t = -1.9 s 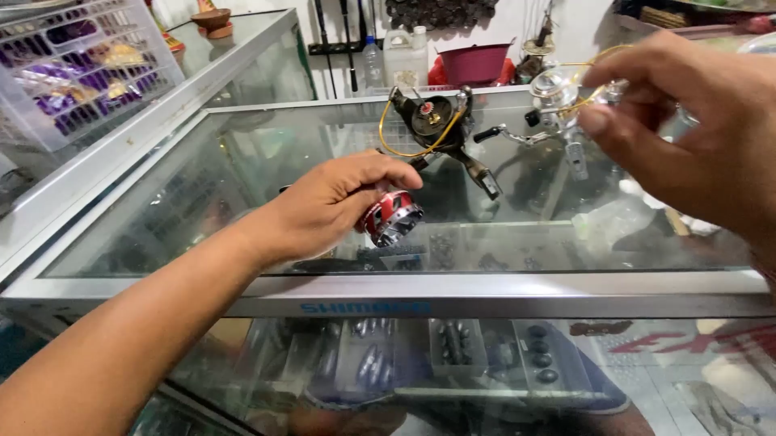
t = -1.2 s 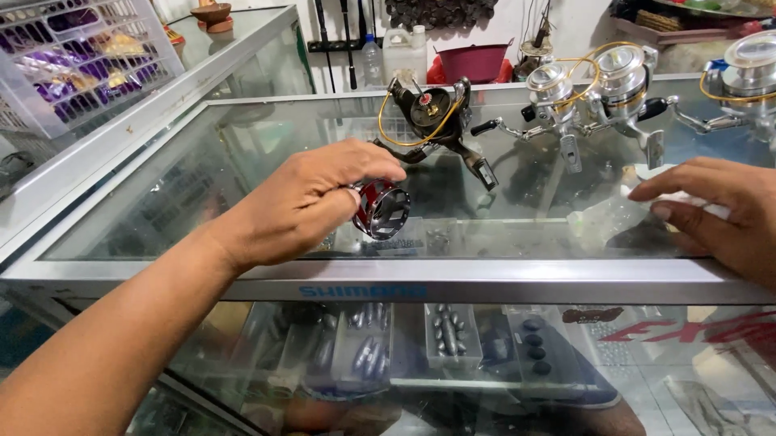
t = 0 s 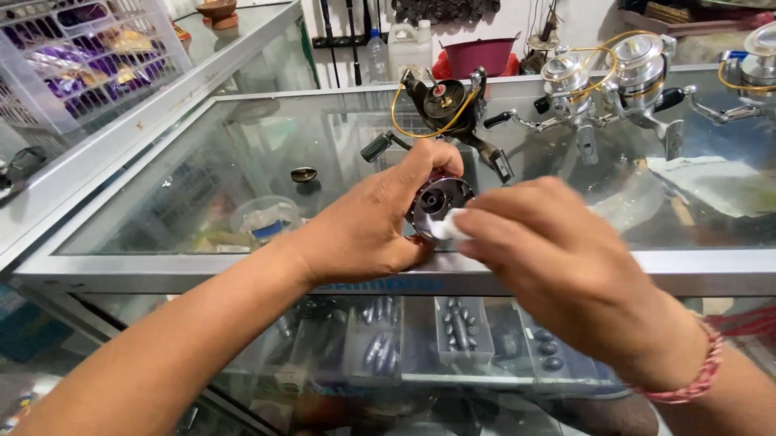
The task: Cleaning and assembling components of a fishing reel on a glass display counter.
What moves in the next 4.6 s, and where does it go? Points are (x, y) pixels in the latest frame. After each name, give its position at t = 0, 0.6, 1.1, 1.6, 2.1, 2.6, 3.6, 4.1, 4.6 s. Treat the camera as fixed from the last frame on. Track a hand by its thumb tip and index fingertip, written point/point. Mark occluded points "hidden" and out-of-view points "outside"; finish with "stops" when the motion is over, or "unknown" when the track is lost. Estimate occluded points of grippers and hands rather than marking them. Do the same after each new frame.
red and silver reel spool: (439, 206) (433, 204) (428, 204) (413, 207) (434, 205) (438, 208) (442, 204) (444, 210) (455, 204)
crumpled white tissue: (452, 226) (442, 214) (431, 201) (440, 196) (449, 191) (484, 200) (625, 185) (633, 177) (633, 177)
left hand: (434, 246)/(456, 185) (416, 242)/(443, 182) (435, 236)/(442, 181) (443, 244)/(437, 186) (441, 241)/(446, 180) (442, 244)/(449, 181) (447, 236)/(464, 180) (447, 245)/(464, 183) (458, 252)/(477, 179)
right hand: (466, 245)/(462, 217) (468, 241)/(433, 242) (481, 207)/(455, 180) (424, 216)/(408, 221) (515, 196)/(484, 178) (535, 207)/(495, 193) (604, 203)/(609, 167) unknown

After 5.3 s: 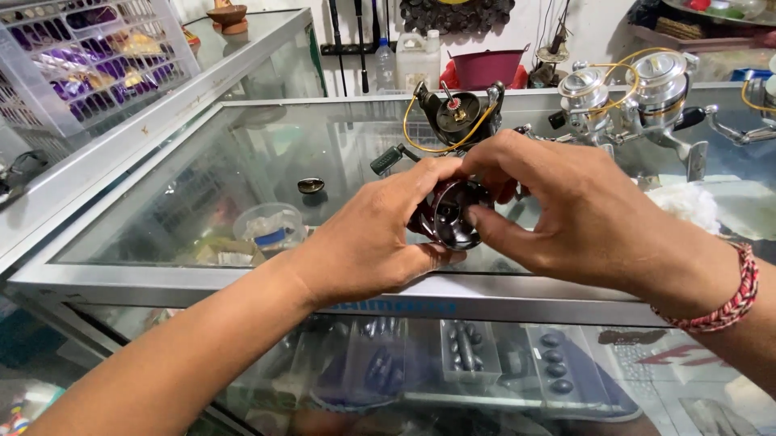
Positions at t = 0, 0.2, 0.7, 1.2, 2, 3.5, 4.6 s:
crumpled white tissue: (684, 203) (684, 203) (684, 203) hidden hidden (454, 212) (445, 232)
left hand: (463, 254)/(478, 171) (465, 253)/(473, 179) (461, 247)/(473, 184) (464, 252)/(484, 182) (470, 266)/(493, 194) (466, 262)/(477, 198) (434, 251)/(482, 197)
right hand: (478, 214)/(469, 179) (474, 229)/(466, 162) (471, 216)/(464, 143) (556, 184)/(547, 151) (593, 220)/(575, 209) (460, 236)/(458, 235) (502, 265)/(467, 282)

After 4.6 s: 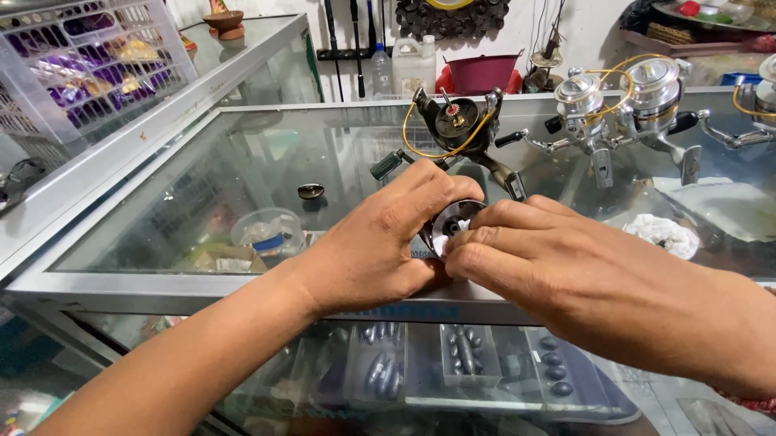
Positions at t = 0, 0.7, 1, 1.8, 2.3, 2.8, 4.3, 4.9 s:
red and silver reel spool: (452, 226) (424, 213) (317, 149) (310, 155) (316, 152) stops
dark fishing reel body with gold bail: (458, 125) (458, 125) (458, 125) (485, 138) (491, 142) (503, 141) (491, 145) (492, 145)
crumpled white tissue: (445, 242) (610, 207) (626, 233) hidden hidden hidden hidden hidden
small silver toothed gear: (452, 111) (452, 111) (452, 111) (452, 111) (452, 111) hidden hidden (300, 217)
left hand: (433, 260)/(481, 206) (434, 244)/(440, 183) (330, 197)/(340, 129) (323, 181)/(324, 142) (362, 137)/(367, 72) (479, 143)/(493, 130) (335, 198)/(321, 206) (297, 222)/(308, 227)
right hand: (501, 274)/(467, 292) (590, 227)/(579, 203) (532, 195)/(519, 153) (537, 236)/(531, 241) (550, 242)/(523, 245) (545, 244)/(528, 241) (546, 238)/(529, 242) (548, 237)/(530, 240)

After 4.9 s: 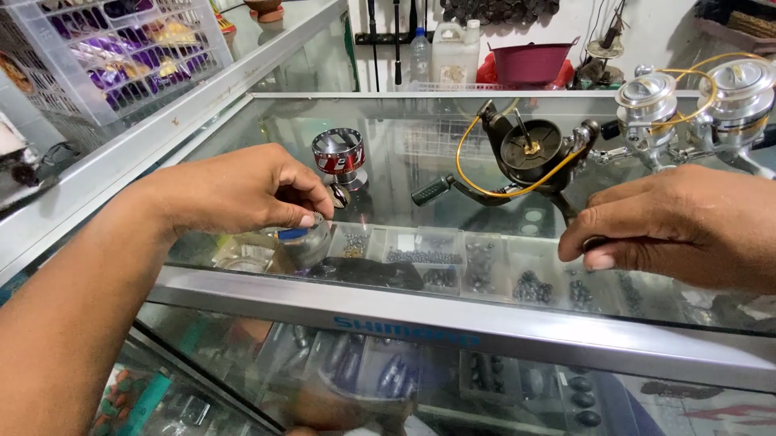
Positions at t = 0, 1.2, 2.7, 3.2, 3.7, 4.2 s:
dark fishing reel body with gold bail: (533, 153) (521, 155) (515, 151) (508, 146) (508, 144) (503, 153)
crumpled white tissue: hidden hidden (694, 241) (643, 84) (541, 122) (533, 119)
left hand: (315, 221)/(326, 227) (298, 207)/(309, 210) (497, 212)/(534, 121) (498, 213)/(543, 96) (511, 205)/(526, 44) (518, 213)/(532, 34)
right hand: (590, 260)/(568, 260) (597, 254)/(570, 255) (679, 252)/(662, 258) (660, 91)/(655, 76) (562, 138)/(498, 127) (516, 156)/(504, 140)

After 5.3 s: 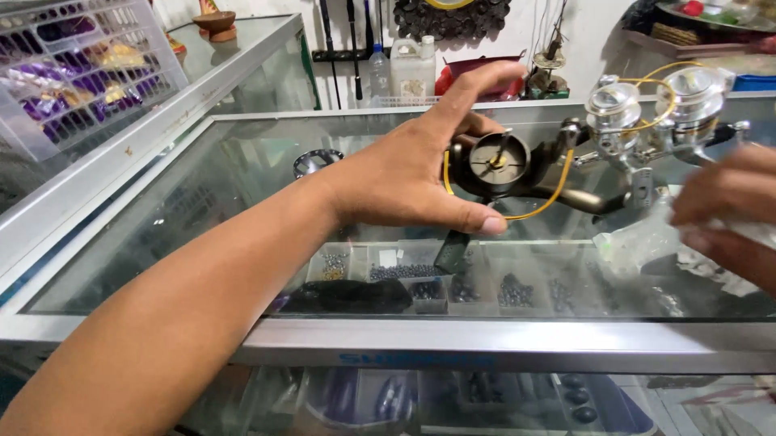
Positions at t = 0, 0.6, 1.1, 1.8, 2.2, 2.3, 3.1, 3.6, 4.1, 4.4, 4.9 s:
dark fishing reel body with gold bail: (498, 163) (514, 166) (508, 163) (508, 167) (506, 170) (506, 169) (506, 170) (511, 174) (515, 178) stops
crumpled white tissue: (715, 236) (760, 304) stops
left hand: (502, 230)/(523, 79) (505, 190)/(526, 77) (357, 129)/(335, 136) (286, 215)/(296, 207) (307, 199)/(319, 197) (311, 203)/(326, 196) (297, 209)/(302, 210) (295, 252)/(305, 240) (299, 247)/(306, 244) (299, 246)/(302, 242) (297, 246)/(289, 250)
right hand: (679, 238)/(670, 221) (700, 255)/(671, 203) (599, 244)/(570, 221) (616, 252)/(564, 250) (609, 263)/(553, 243) (613, 261)/(556, 239) (604, 263)/(556, 252) (612, 266)/(576, 272) (616, 279)/(575, 284) stops

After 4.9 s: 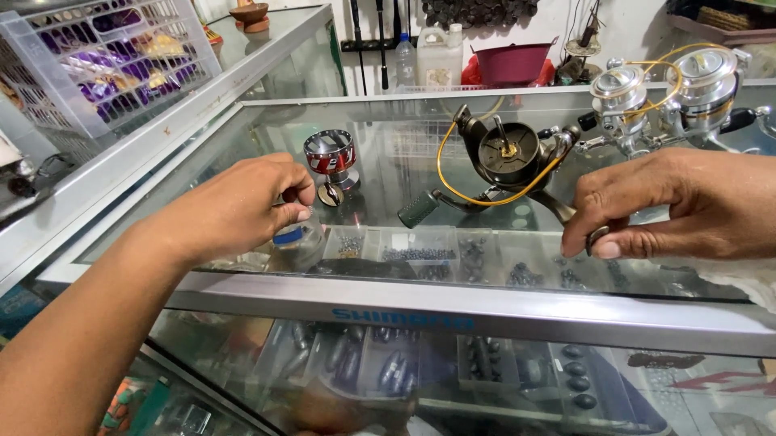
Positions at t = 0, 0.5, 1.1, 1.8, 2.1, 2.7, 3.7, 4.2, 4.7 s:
dark fishing reel body with gold bail: (509, 154) (508, 154) (505, 153) (482, 162) (480, 159) (481, 159) (482, 159) (483, 164) (481, 157)
small silver toothed gear: hidden hidden (383, 135) (456, 112) (461, 118) (462, 123) (466, 129) (473, 146) (475, 144)
left hand: (305, 213)/(298, 217) (298, 208)/(281, 218) (376, 139)/(390, 140) (458, 129)/(462, 105) (463, 134)/(463, 112) (462, 136)/(459, 125) (464, 142)/(465, 122) (467, 160)/(472, 136) (299, 193)/(307, 182)
right hand: (599, 252)/(562, 259) (595, 253)/(566, 264) (588, 253)/(560, 267) (570, 254)/(548, 270) (565, 255)/(539, 270) (561, 260)/(529, 269) (564, 261)/(531, 274) (560, 263)/(530, 274) (564, 256)/(531, 265)

